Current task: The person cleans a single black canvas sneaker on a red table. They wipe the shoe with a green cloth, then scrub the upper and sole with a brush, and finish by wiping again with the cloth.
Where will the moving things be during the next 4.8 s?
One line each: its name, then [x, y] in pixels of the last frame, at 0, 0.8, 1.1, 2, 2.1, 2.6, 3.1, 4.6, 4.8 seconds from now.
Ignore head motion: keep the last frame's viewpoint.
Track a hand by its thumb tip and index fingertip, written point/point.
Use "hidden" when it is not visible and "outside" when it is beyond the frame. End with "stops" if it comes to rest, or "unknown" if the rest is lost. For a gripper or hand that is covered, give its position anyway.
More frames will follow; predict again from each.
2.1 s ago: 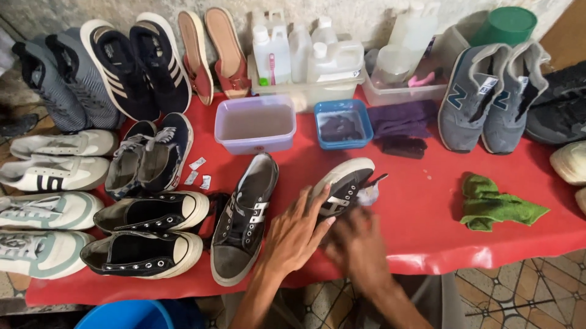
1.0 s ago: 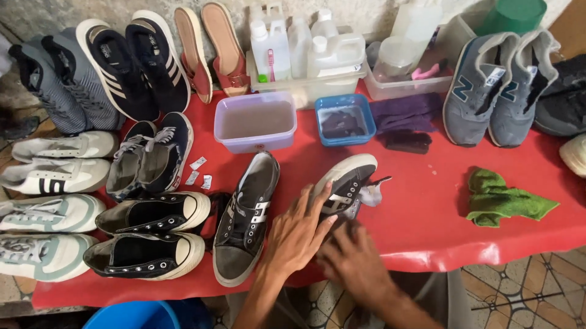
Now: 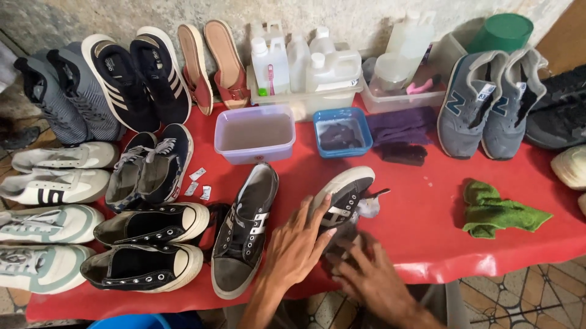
wooden scrub brush: [341, 249] hidden hidden hidden hidden hidden [327, 247] hidden [345, 240]
right hand: [335, 279]/[327, 254] [320, 280]/[311, 259] [335, 264]/[325, 253] [315, 270]/[312, 251] [323, 264]/[320, 248] [314, 276]/[312, 257] [317, 259]/[331, 244] [333, 249]/[324, 236] [329, 247]/[342, 232]

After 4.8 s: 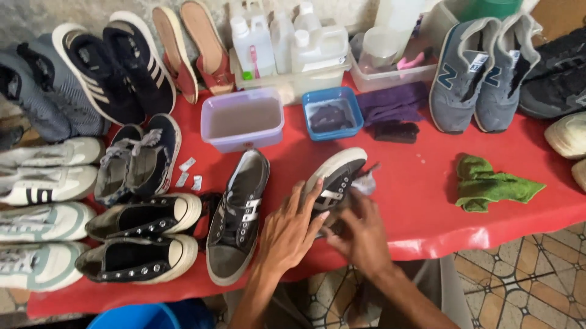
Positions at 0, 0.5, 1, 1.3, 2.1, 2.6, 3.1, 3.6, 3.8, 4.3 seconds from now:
wooden scrub brush: [337, 222] [346, 222] [354, 222] [345, 218] hidden hidden hidden hidden hidden hidden
right hand: [321, 231]/[333, 214] [336, 239]/[342, 209] [343, 241]/[355, 208] [350, 216]/[342, 215] [325, 237]/[331, 220] [330, 226]/[339, 213] [325, 232]/[330, 217] [321, 238]/[326, 218] [320, 251]/[320, 235] [311, 258]/[310, 245]

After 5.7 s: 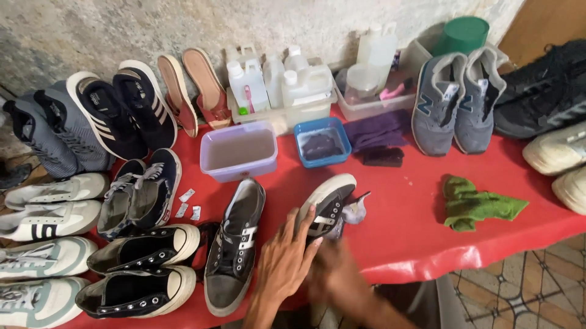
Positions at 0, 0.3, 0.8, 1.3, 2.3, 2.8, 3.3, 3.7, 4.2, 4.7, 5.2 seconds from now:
black canvas sneaker with white stripes: [323, 218] [322, 218] [321, 218] [321, 219] [316, 217] [311, 213] [308, 214] [312, 216] [313, 216] [316, 215] [318, 214]
wooden scrub brush: hidden hidden hidden [323, 253] [419, 211] stops
green cloth: [476, 204] [476, 204] [476, 204] [476, 204] [472, 206] [330, 244] [318, 250] [361, 231] [376, 254] [352, 270] [332, 266]
left hand: [319, 240]/[313, 206] [317, 238]/[309, 205] [316, 237]/[310, 203] [315, 239]/[309, 206] [310, 235]/[302, 202] [310, 233]/[302, 202] [307, 234]/[300, 202] [310, 237]/[303, 204] [310, 237]/[304, 204] [311, 235]/[304, 202] [310, 231]/[305, 201]
right hand: [305, 270]/[311, 229] [303, 293]/[293, 272] [306, 282]/[297, 263] [323, 276]/[318, 261] [487, 200]/[486, 198] [347, 236]/[339, 225] [330, 249]/[323, 233] [343, 250]/[346, 253] [345, 260]/[345, 259] [318, 278]/[314, 274] [309, 279]/[312, 278]

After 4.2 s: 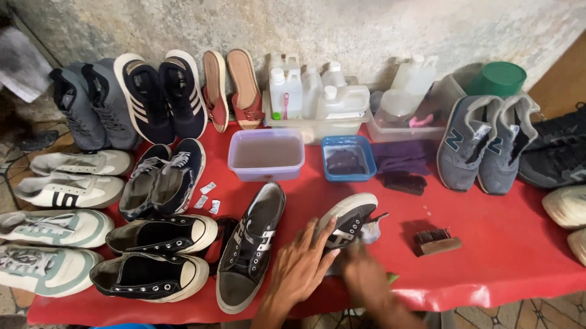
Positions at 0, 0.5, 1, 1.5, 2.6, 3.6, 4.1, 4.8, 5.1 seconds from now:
green cloth: [389, 278] [366, 290] [349, 284] [331, 277] [348, 256] [347, 256] [346, 256] [361, 286] [530, 232]
right hand: [356, 279]/[356, 278] [330, 292]/[326, 287] [322, 292]/[324, 291] [309, 301]/[300, 288] [339, 276]/[333, 261] [326, 284]/[321, 266] [336, 269]/[331, 256] [357, 287]/[353, 270] [531, 224]/[539, 212]

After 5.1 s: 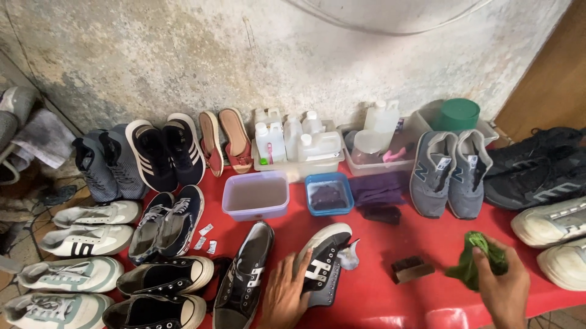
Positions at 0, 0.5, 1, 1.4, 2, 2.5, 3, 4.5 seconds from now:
black canvas sneaker with white stripes: [320, 266] [318, 271] [328, 275] [335, 259] [334, 261] [343, 276] [344, 279] [337, 267]
wooden scrub brush: [412, 269] [412, 269] [412, 269] [412, 269] [412, 269] [412, 269] [412, 265] [333, 178]
left hand: [311, 291]/[309, 249] [300, 287]/[282, 268] [328, 297]/[300, 264] [336, 274]/[321, 248] [336, 282]/[327, 247] [344, 296]/[347, 260] [352, 307]/[349, 270] [344, 290]/[333, 261]
right hand: [479, 251]/[486, 239] [344, 312]/[357, 284] [356, 272]/[332, 256] [354, 264]/[345, 250] [333, 305]/[335, 287] [345, 314]/[339, 301] [409, 269]/[431, 267] [330, 189]/[338, 168]

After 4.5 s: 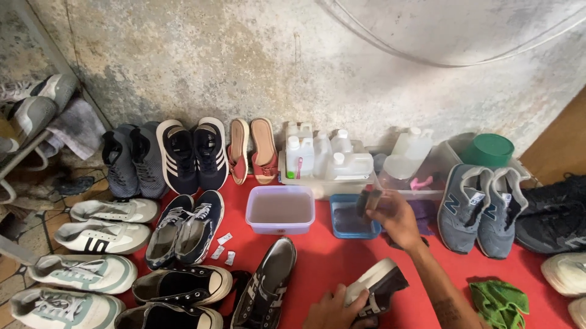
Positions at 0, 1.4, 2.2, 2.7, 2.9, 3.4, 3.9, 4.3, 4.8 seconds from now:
black canvas sneaker with white stripes: [366, 296] [370, 297] [376, 296] [377, 296] [378, 297] [380, 295] [374, 297] [361, 289] [355, 286]
wooden scrub brush: [369, 202] [383, 311] [392, 314] [391, 310] [387, 314] [385, 315] [384, 315] [366, 307] [362, 308]
left hand: [373, 322]/[363, 290] [376, 314]/[369, 287] [378, 312]/[374, 283] [377, 315]/[375, 286] [377, 316]/[374, 288] [379, 316]/[375, 288] [374, 317]/[373, 289] [357, 298]/[359, 276] [350, 289]/[354, 268]
right hand: [368, 213]/[377, 193] [364, 319]/[373, 303] [369, 323]/[386, 298] [368, 315]/[385, 292] [374, 315]/[385, 308] outside/[385, 308] [366, 323]/[380, 294] [349, 319]/[366, 288] [347, 319]/[356, 297]

